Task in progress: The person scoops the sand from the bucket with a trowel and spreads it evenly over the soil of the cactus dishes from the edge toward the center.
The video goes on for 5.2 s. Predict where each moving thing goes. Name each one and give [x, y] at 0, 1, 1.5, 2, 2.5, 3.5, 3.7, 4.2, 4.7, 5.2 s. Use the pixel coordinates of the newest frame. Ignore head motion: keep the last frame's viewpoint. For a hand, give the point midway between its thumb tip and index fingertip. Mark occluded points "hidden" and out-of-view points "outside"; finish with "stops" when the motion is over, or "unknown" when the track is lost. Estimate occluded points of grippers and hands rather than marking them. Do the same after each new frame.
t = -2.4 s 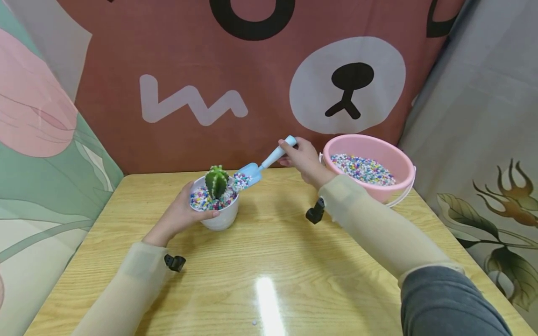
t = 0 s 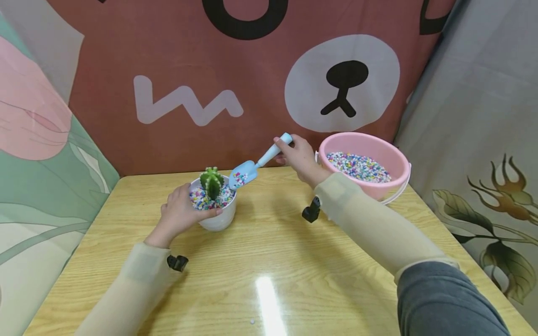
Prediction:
light blue trowel: [256, 165] [254, 163] [253, 162] [251, 160] [265, 155] [403, 157] [404, 160] [386, 165] [370, 162] [367, 163]
right hand: [278, 142] [273, 138] [273, 138] [272, 137] [292, 132] [442, 138] [438, 142] [418, 150] [397, 145] [393, 149]

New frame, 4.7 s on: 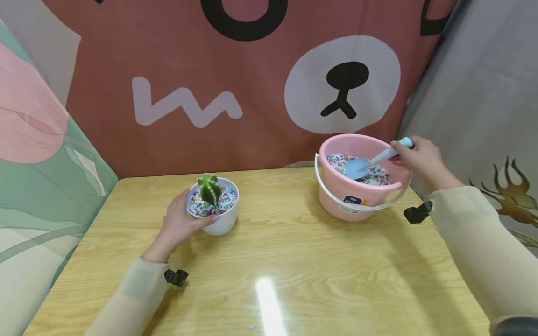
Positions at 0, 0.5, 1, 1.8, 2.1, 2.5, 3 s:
light blue trowel: [370, 163] [367, 165] [363, 163] [373, 160] [373, 160] [375, 155] [362, 147]
right hand: [398, 147] [394, 151] [392, 147] [411, 146] [412, 145] [416, 144] [404, 136]

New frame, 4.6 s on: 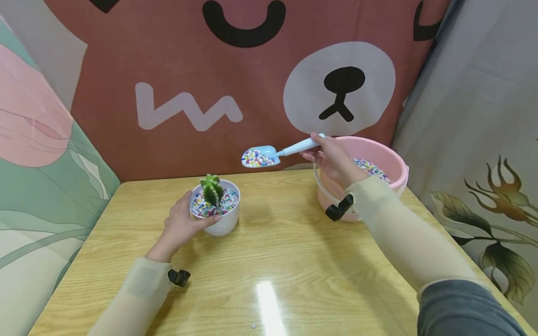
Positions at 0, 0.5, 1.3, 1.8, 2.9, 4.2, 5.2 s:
light blue trowel: [279, 154] [263, 163] [256, 173] [256, 177] [257, 175] [255, 171] [253, 171]
right hand: [312, 137] [294, 144] [284, 154] [282, 157] [283, 153] [276, 149] [276, 149]

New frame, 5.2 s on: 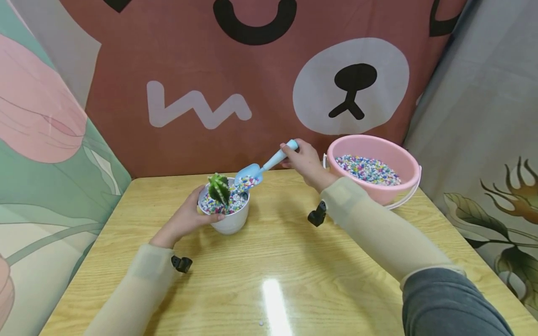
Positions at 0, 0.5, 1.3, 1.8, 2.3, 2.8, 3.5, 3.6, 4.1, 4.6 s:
light blue trowel: [261, 170] [263, 168] [262, 167] [260, 166] [257, 166] [253, 167] [246, 168] [245, 167] [255, 163] [266, 161]
right hand: [285, 148] [285, 147] [285, 145] [283, 145] [278, 146] [274, 146] [266, 150] [266, 150] [280, 147] [297, 144]

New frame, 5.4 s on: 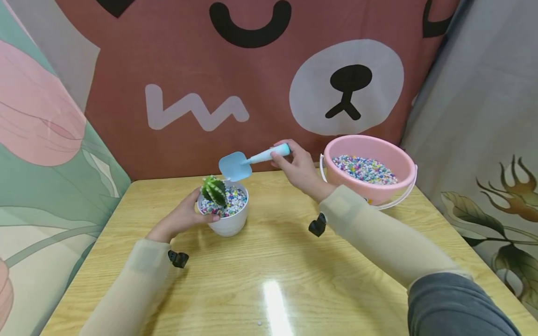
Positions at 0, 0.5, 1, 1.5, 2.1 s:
light blue trowel: [249, 161] [259, 157] [285, 150] [297, 147] [315, 143]
right hand: [276, 150] [289, 144] [317, 137] [332, 136] [356, 132]

